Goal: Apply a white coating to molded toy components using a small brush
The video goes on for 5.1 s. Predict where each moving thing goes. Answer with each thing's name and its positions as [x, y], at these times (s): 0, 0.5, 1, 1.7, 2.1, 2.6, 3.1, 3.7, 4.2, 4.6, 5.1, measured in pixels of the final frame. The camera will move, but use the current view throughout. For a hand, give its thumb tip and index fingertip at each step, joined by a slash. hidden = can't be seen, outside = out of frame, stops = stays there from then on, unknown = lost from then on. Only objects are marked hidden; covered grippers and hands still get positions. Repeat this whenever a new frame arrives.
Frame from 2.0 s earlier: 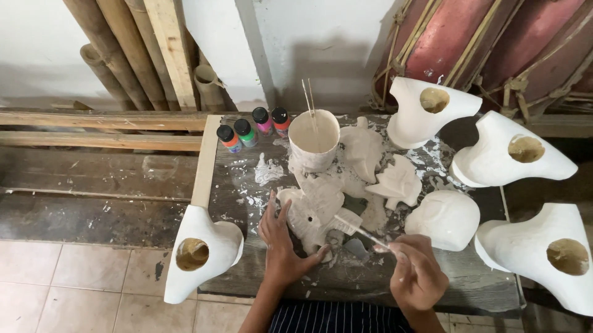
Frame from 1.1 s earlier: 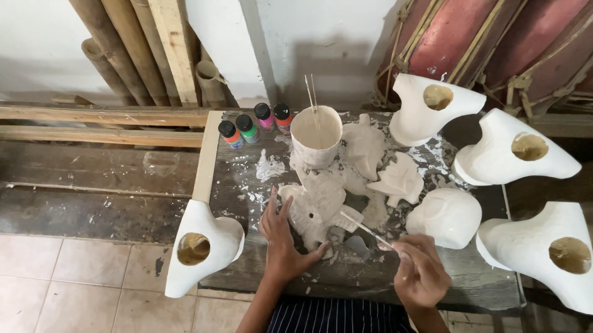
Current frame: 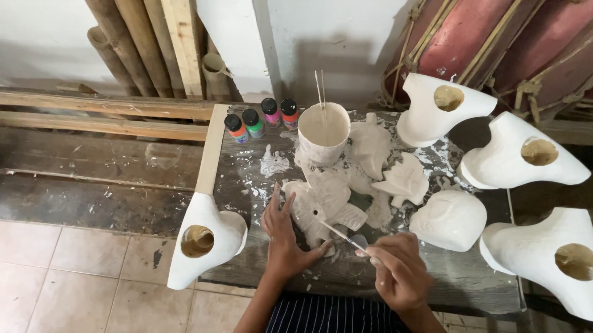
small white-coated paintbrush: [348, 240] [342, 245] [342, 259] [350, 236] [342, 239] [341, 231] [336, 229] [328, 240] [328, 233] [327, 227] [326, 222]
left hand: [331, 243]/[293, 194] [332, 243]/[292, 194] [334, 258]/[295, 202] [334, 257]/[294, 203] [334, 257]/[292, 203] [332, 256]/[291, 203] [333, 256]/[288, 202] [332, 257]/[283, 202] stops
right hand: [375, 258]/[369, 253] [364, 257]/[361, 256] [363, 264]/[360, 266] [377, 247]/[373, 246] [369, 250]/[364, 250] [365, 240]/[360, 241] [361, 233]/[355, 236] [341, 233]/[343, 245] [341, 226]/[344, 241] [335, 216]/[340, 229] [340, 211]/[343, 229]

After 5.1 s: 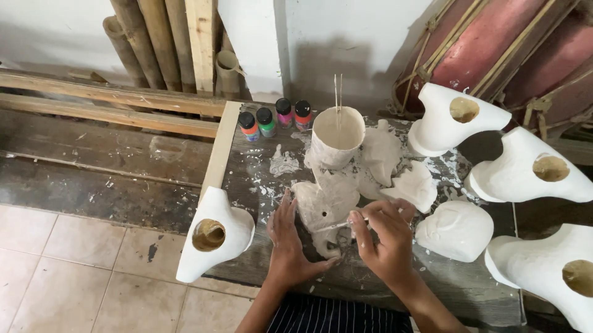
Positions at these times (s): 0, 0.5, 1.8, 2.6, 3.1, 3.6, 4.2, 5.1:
small white-coated paintbrush: [339, 225] [340, 217] [347, 214] [348, 216] [339, 213] [337, 209] [335, 193] [330, 207]
right hand: [354, 214]/[355, 232] [359, 208]/[360, 227] [367, 206]/[363, 219] [363, 199]/[360, 210] [352, 192]/[351, 204] [350, 187]/[352, 200] [350, 182]/[347, 189] [335, 189]/[337, 205]

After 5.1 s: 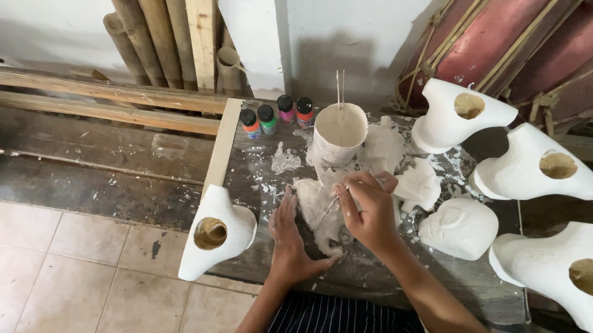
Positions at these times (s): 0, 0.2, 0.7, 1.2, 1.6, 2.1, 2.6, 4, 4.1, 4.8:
small white-coated paintbrush: [332, 205] [327, 196] [321, 213] [337, 210] [339, 203] [341, 174] [348, 196] [351, 213] [347, 205] [357, 192]
right hand: [337, 188]/[340, 203] [331, 190]/[333, 198] [322, 202]/[325, 202] [349, 185]/[351, 205] [355, 181]/[352, 182] [364, 163]/[356, 167] [371, 169]/[363, 174] [363, 192]/[361, 204] [371, 185]/[364, 194] [389, 176]/[378, 182]

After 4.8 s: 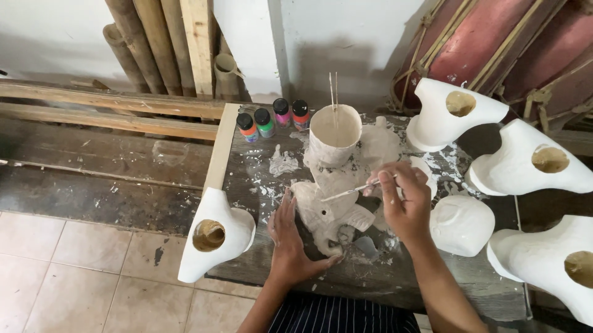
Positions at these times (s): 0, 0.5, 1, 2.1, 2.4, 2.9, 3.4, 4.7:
small white-coated paintbrush: [352, 191] [351, 190] [356, 195] [352, 168] [356, 164] [363, 169] [362, 162] [356, 181]
right hand: [383, 174]/[372, 180] [375, 175]/[366, 178] [383, 172]/[375, 179] [385, 155]/[373, 160] [386, 154]/[377, 157] [389, 153]/[380, 158] [396, 150]/[386, 159] [381, 154]/[372, 162]

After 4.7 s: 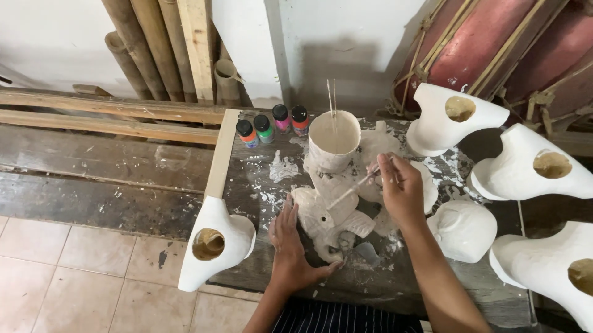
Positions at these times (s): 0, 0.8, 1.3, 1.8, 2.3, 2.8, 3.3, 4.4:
small white-coated paintbrush: [355, 188] [364, 203] [353, 195] [348, 199] [349, 203] [351, 191] [356, 191] [351, 220]
right hand: [380, 161]/[371, 169] [390, 173]/[379, 181] [381, 175]/[369, 177] [370, 177]/[360, 181] [371, 177]/[363, 183] [379, 172]/[368, 175] [384, 172]/[373, 175] [369, 198]/[361, 198]

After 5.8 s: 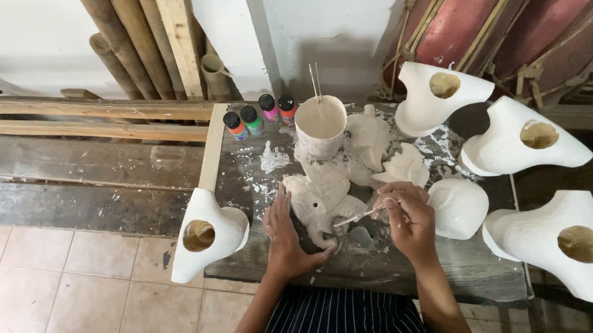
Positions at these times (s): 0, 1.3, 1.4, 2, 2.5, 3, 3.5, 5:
small white-coated paintbrush: [360, 216] [358, 213] [360, 216] [361, 216] [362, 216] [355, 223] [352, 227] [335, 230]
right hand: [388, 199]/[377, 206] [389, 203]/[380, 205] [387, 204]/[378, 205] [390, 207]/[382, 208] [389, 209]/[382, 204] [383, 212]/[375, 211] [378, 210]/[370, 213] [350, 215]/[345, 223]

